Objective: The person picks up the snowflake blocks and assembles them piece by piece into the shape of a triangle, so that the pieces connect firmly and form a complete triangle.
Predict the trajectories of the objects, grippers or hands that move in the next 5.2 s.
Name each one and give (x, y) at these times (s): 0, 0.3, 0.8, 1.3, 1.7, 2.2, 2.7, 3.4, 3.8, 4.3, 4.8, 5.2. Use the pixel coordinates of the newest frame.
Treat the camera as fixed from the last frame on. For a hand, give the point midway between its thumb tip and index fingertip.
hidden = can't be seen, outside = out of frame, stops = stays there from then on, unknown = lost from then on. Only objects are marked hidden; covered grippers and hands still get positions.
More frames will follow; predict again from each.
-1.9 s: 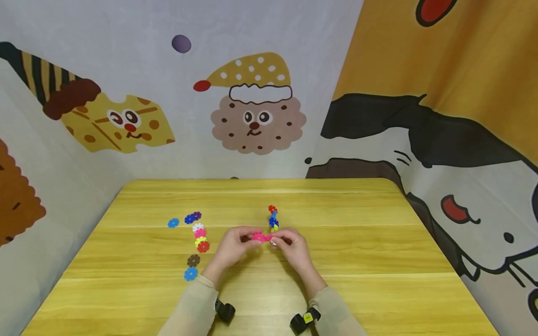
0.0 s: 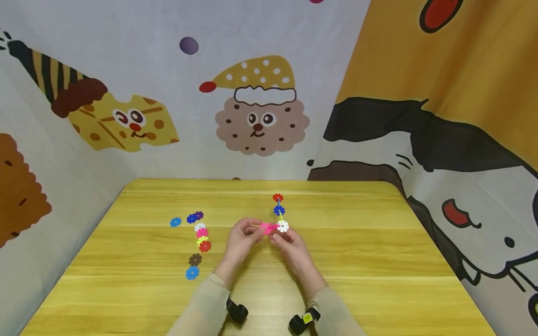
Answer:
red snowflake block: (205, 245) (205, 245) (205, 245) (205, 245) (205, 245) (206, 246) (206, 245) (249, 234) (261, 232) (264, 234) stops
left hand: (264, 228) (267, 231) (251, 233) (209, 241) (208, 245) (207, 246) (206, 243) (247, 234) (259, 233) (262, 234) stops

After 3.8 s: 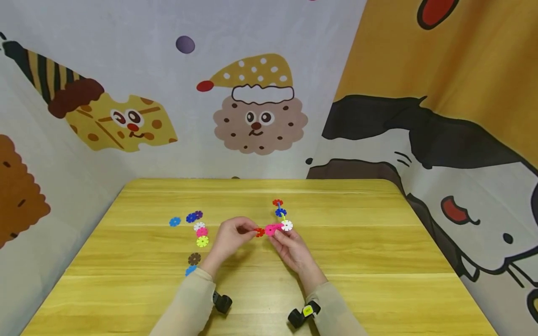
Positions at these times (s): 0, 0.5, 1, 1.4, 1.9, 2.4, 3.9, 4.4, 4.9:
left hand: (258, 232) (261, 233) (263, 232) (264, 230) (265, 232) (224, 236) (195, 259) (194, 259) (196, 252)

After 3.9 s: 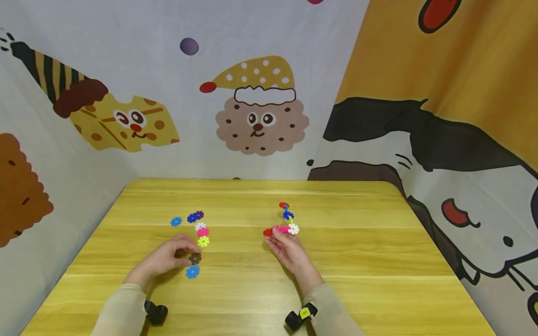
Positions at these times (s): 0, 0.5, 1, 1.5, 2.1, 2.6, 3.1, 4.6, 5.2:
brown snowflake block: (195, 259) (195, 257) (197, 251) (210, 240) (250, 233) (259, 232) (260, 232) stops
left hand: (196, 259) (196, 259) (197, 252) (210, 242) (250, 234) (259, 234) (260, 234) (229, 238) (195, 255)

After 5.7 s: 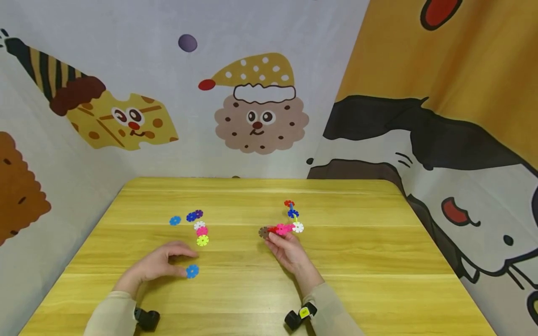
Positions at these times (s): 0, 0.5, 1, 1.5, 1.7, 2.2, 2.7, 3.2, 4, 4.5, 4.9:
light blue snowflake block: (192, 271) (192, 271) (192, 271) (192, 269) (195, 264) (225, 243) (251, 235) (255, 234) stops
left hand: (192, 266) (194, 270) (192, 273) (192, 269) (193, 262) (222, 242) (250, 235) (253, 234) (253, 235) (257, 236) (262, 233)

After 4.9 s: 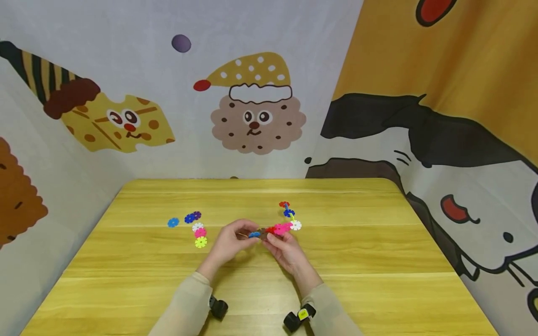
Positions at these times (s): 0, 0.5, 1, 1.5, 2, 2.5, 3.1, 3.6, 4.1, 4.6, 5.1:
multicolored snowflake block assembly: (287, 223) (283, 223) (275, 224) (276, 234) (272, 245) stops
pink snowflake block: (280, 229) (278, 229) (270, 229) (268, 240) (264, 250) stops
red snowflake block: (271, 230) (268, 230) (260, 232) (260, 240) (255, 250) stops
brown snowflake block: (262, 233) (261, 234) (253, 234) (251, 241) (248, 248) (246, 250) stops
light blue snowflake block: (255, 234) (253, 237) (244, 236) (243, 242) (239, 248) (237, 250) stops
left hand: (259, 234) (264, 236) (254, 235) (252, 243) (249, 250) (229, 240) (204, 241) (203, 243) (202, 244) (204, 247) (205, 247)
right hand: (269, 235) (268, 235) (282, 224) (288, 208) (283, 216) stops

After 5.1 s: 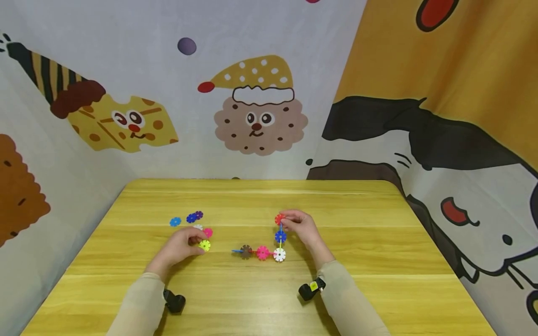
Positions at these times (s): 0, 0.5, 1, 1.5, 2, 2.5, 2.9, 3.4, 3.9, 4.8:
yellow snowflake block: (205, 245) (230, 231) (263, 221) (270, 220) stops
left hand: (207, 247) (227, 232) (260, 224) (268, 222) (270, 221) (271, 221) (270, 222) (245, 223) (203, 224) (200, 231)

